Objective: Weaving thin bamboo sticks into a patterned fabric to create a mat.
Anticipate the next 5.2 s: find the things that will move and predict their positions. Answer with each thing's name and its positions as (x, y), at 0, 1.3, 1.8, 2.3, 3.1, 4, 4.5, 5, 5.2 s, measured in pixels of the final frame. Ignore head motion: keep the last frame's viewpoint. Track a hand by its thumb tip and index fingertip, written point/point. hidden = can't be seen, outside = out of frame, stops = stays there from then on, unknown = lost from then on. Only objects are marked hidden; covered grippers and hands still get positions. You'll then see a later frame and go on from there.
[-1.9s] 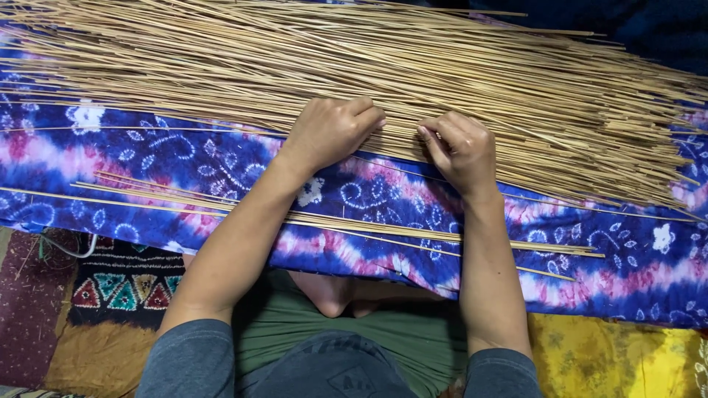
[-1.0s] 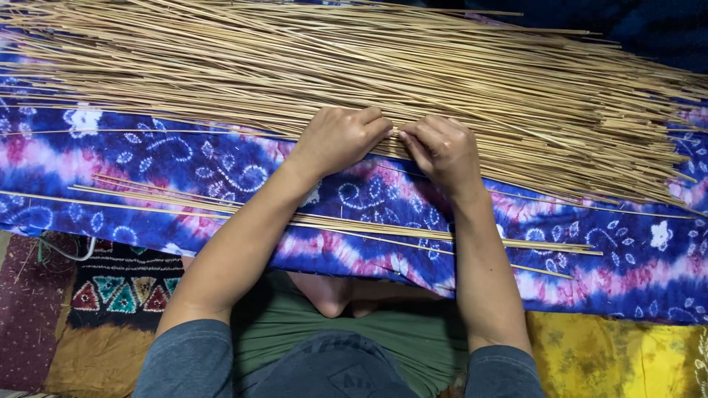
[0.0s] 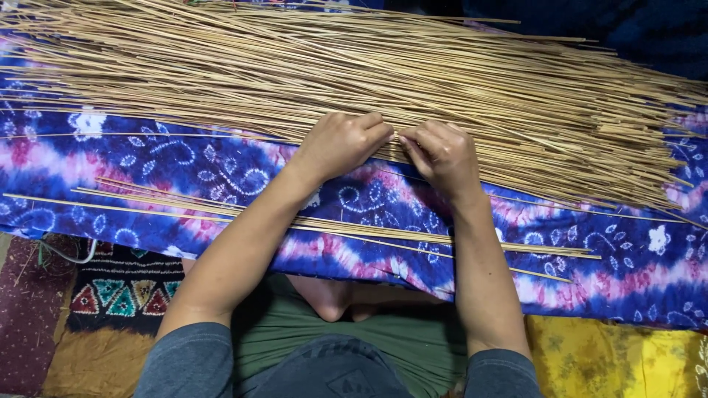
right hand: (406, 138)/(404, 139) (412, 133)/(412, 135) (407, 135)/(405, 135) (409, 133)/(410, 134) (407, 135)/(408, 137) (411, 133)/(411, 136) (419, 129)/(418, 129) (418, 130)/(418, 131) (408, 134)/(408, 136)

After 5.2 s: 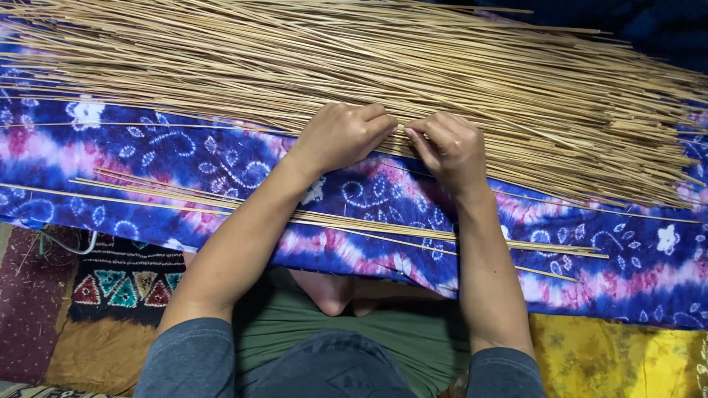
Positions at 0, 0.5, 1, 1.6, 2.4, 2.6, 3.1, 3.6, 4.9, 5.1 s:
right hand: (412, 128)/(412, 130) (413, 129)/(412, 132) (415, 128)/(414, 130) (425, 124)/(426, 125) (415, 129)/(416, 132) (419, 126)/(421, 129) (417, 128)/(417, 131) (418, 128)/(419, 130) (413, 130)/(413, 131) (412, 129)/(412, 131)

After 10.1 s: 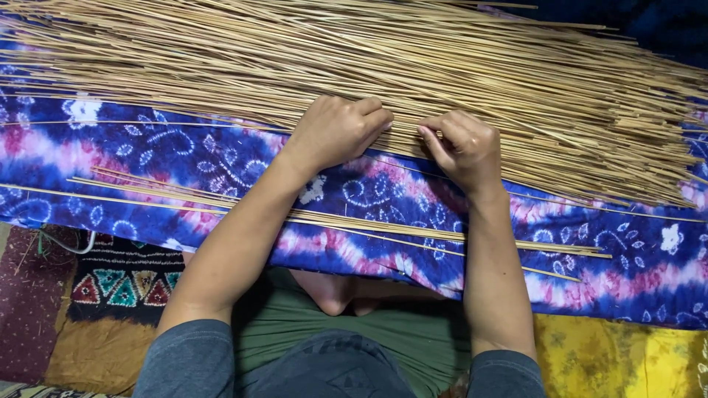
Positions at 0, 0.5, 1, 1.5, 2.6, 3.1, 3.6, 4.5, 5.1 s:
left hand: (384, 122)/(377, 124) (383, 123)/(378, 123) (384, 124)/(379, 124) (385, 123)/(380, 124) (388, 130)/(385, 128) (388, 127)/(383, 125) (389, 128)/(384, 128) stops
right hand: (425, 126)/(424, 128) (425, 128)/(425, 129) (426, 127)/(424, 128) (420, 127)/(420, 129) (411, 131)/(409, 133) (413, 130)/(411, 131) (411, 131)/(409, 133) stops

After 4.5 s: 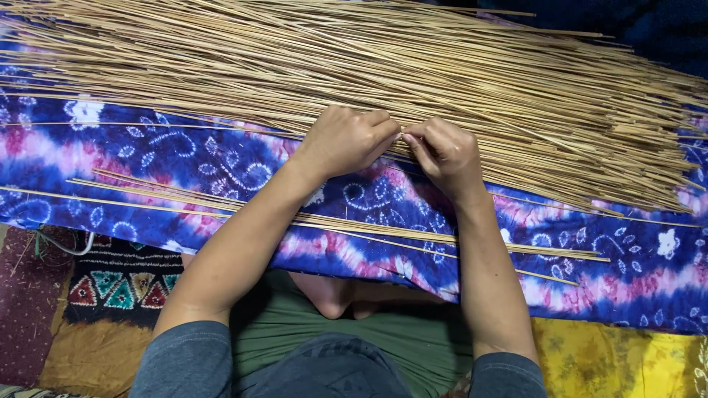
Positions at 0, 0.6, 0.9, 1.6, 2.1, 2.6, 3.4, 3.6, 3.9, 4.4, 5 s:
thin bamboo stick: (400, 133) (400, 131) (400, 130) (400, 128) (401, 130) (399, 131) (398, 130) (395, 121) (396, 123) (396, 122) (393, 118)
left hand: (394, 135)/(387, 134) (393, 133)/(388, 132) (391, 131)/(385, 133) (389, 129)/(385, 131) (391, 131)/(386, 132) (390, 131)/(385, 132) (390, 130)/(386, 131) (381, 122)/(377, 120) (384, 126)/(380, 123) (384, 122)/(380, 121) (378, 118)/(376, 117)
right hand: (410, 134)/(410, 137) (411, 133)/(411, 137) (415, 132)/(413, 133) (420, 126)/(419, 129) (413, 131)/(411, 131) (412, 133)/(410, 131) (415, 131)/(413, 132) (437, 123)/(437, 125) (417, 132)/(412, 128) (413, 130)/(411, 128) (445, 122)/(439, 121)

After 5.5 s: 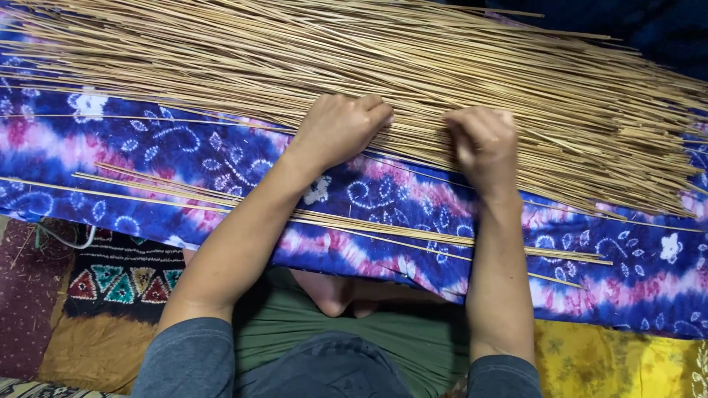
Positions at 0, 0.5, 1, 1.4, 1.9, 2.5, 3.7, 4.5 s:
thin bamboo stick: (396, 116) (397, 116) (394, 96) (370, 132) (360, 185) (359, 200) hidden hidden
small bundle of bamboo sticks: (347, 222) (347, 222) (347, 222) (347, 222) (347, 222) (340, 206) (341, 218) (341, 218)
left hand: (384, 118)/(381, 116) (383, 118)/(380, 117) (371, 84)/(368, 87) (311, 117)/(307, 117) (271, 176)/(271, 173) (282, 192)/(278, 188) (396, 165)/(398, 155) (391, 127)/(391, 130)
right hand: (451, 121)/(443, 121) (440, 124)/(436, 122) (468, 110)/(464, 106) (496, 161)/(494, 155) (488, 209)/(483, 203) (468, 220)/(472, 216) (441, 123)/(447, 122) (418, 130)/(416, 129)

